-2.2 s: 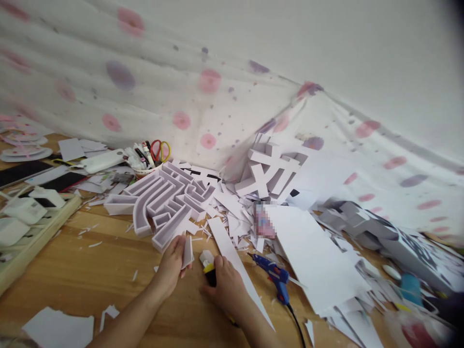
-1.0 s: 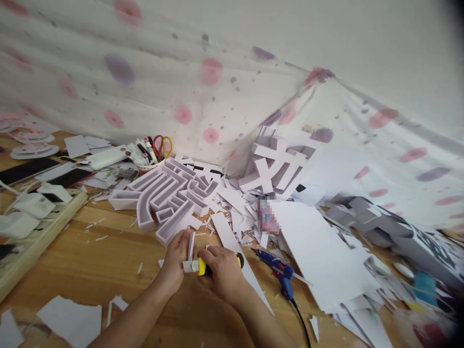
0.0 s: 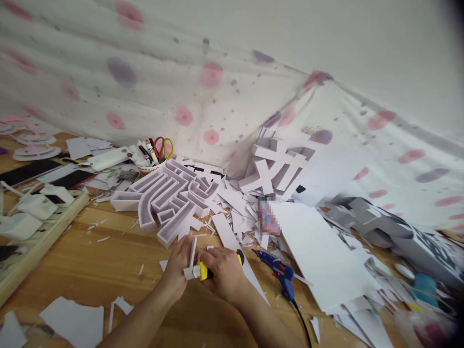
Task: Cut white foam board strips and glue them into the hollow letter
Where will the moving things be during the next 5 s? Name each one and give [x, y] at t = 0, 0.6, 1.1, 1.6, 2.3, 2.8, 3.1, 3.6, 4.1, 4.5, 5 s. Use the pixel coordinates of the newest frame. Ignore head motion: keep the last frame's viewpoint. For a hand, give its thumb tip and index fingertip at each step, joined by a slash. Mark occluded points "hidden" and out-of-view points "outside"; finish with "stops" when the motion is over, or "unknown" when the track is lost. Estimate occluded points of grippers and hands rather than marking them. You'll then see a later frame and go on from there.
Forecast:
yellow and black utility knife: [215, 266] [215, 261] [217, 254] [218, 252] [218, 255] [218, 249] [215, 265] stops
right hand: [202, 272]/[200, 267] [203, 266]/[203, 261] [207, 258]/[207, 257] [208, 256]/[207, 254] [199, 255]/[201, 252] [210, 253]/[205, 243] [203, 272]/[201, 264] stops

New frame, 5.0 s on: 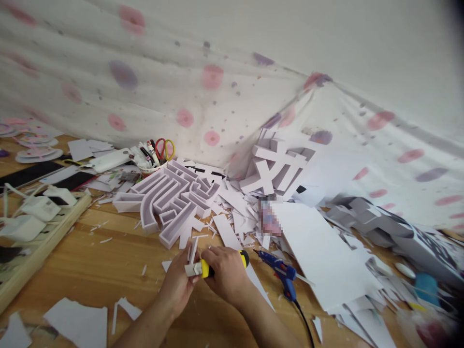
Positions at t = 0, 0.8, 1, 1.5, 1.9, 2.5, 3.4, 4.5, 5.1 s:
yellow and black utility knife: [217, 265] [219, 258] [220, 253] [224, 245] [216, 252] [216, 267] stops
small rectangular white foam piece: [194, 254] [195, 255] [194, 257] [194, 260] [191, 256] [186, 256] [186, 238] [182, 238] [182, 238]
left hand: [194, 242]/[195, 257] [197, 242]/[195, 258] [197, 243]/[193, 259] [198, 246]/[193, 264] [190, 241]/[191, 248] unknown
right hand: [206, 269]/[203, 264] [209, 262]/[207, 260] [212, 255]/[210, 252] [214, 249]/[211, 245] [211, 254]/[211, 247] [201, 243]/[200, 246] [193, 239]/[193, 245] [182, 242]/[186, 249] [185, 241]/[188, 247]

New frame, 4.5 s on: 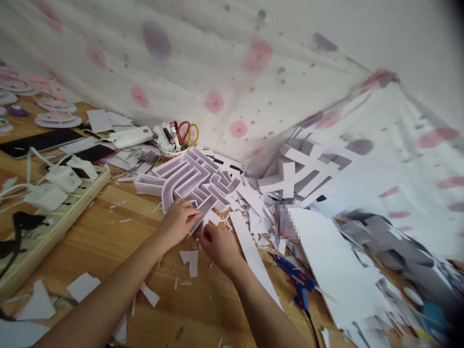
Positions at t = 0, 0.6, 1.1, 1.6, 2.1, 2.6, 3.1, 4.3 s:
small rectangular white foam piece: [201, 230] [201, 230] [208, 228] [220, 226] [214, 227] [207, 232] [205, 231] [207, 238]
blue hot glue gun: [297, 276] [297, 276] [297, 276] [298, 275] [287, 255] [258, 245] hidden [258, 237]
left hand: [199, 213]/[202, 214] [202, 213]/[201, 212] [208, 230]/[205, 236] [218, 236]/[227, 226] [212, 233]/[208, 228] [207, 232]/[200, 232] [205, 232]/[199, 233] [206, 235]/[200, 232]
right hand: [200, 234]/[204, 241] [203, 233]/[205, 239] [216, 255]/[218, 254] [294, 289]/[298, 283] [279, 260]/[270, 257] [257, 254]/[249, 261] unknown

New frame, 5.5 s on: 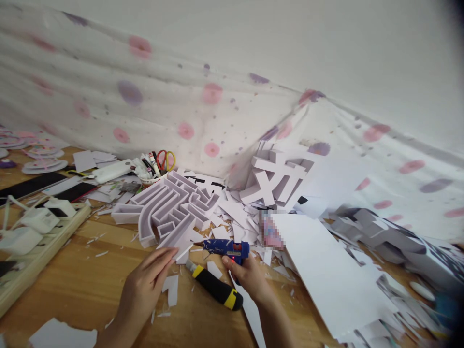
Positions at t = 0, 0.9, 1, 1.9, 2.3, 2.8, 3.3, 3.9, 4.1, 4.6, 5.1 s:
blue hot glue gun: [226, 248] [221, 254] [221, 255] [221, 260] [274, 267] [278, 278] [280, 283] stops
left hand: [169, 261]/[178, 249] [172, 259]/[181, 249] [171, 259]/[181, 249] [173, 260]/[178, 252] [174, 256]/[172, 255] [179, 257]/[177, 259] [174, 257]/[170, 264] [176, 257]/[175, 264] [178, 256]/[176, 259] [163, 240]/[166, 245] [163, 241]/[168, 244]
right hand: [223, 256]/[223, 256] [218, 263]/[215, 261] [218, 265]/[214, 262] [220, 271]/[218, 267] [264, 270]/[266, 275] [272, 283]/[272, 283] [268, 315]/[278, 327] [178, 270]/[180, 271] [183, 266]/[182, 271] stops

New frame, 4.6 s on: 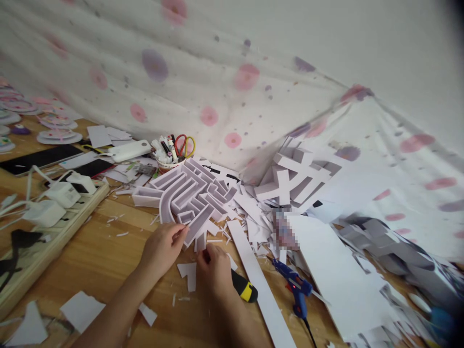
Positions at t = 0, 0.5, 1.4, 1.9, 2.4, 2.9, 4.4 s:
left hand: [186, 228]/[186, 233] [186, 229]/[188, 232] [200, 227]/[198, 234] [204, 229]/[201, 227] [204, 229]/[201, 227] [204, 225]/[199, 226] [204, 226]/[197, 231]
right hand: [204, 253]/[205, 261] [202, 251]/[202, 260] [201, 250]/[200, 257] [203, 252]/[200, 249] [202, 251]/[199, 251] [198, 253]/[198, 252] [196, 246]/[198, 245]

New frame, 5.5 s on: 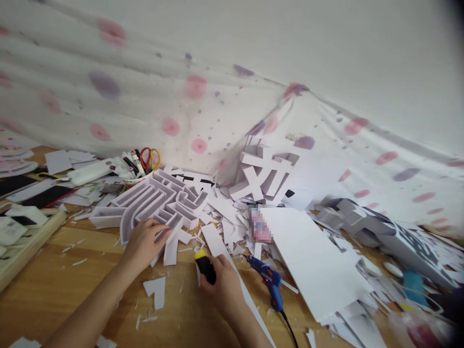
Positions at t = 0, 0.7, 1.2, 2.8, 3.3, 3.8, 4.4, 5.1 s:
yellow and black utility knife: [207, 269] [223, 220] [228, 229] stops
small rectangular white foam piece: [154, 259] hidden hidden [131, 263] [133, 263] [129, 267] stops
left hand: [169, 230]/[169, 228] [169, 229]/[170, 234] [164, 229]/[165, 229] [148, 222]/[152, 219] [163, 220]/[169, 213] [158, 223]/[165, 220] [156, 227]/[168, 220] [152, 230]/[166, 224]
right hand: [205, 276]/[204, 259] [219, 231]/[221, 219] [201, 274]/[197, 264] [188, 263]/[183, 259] [212, 222]/[212, 216] [202, 217]/[206, 212] [223, 207]/[225, 202] [212, 190]/[217, 181]

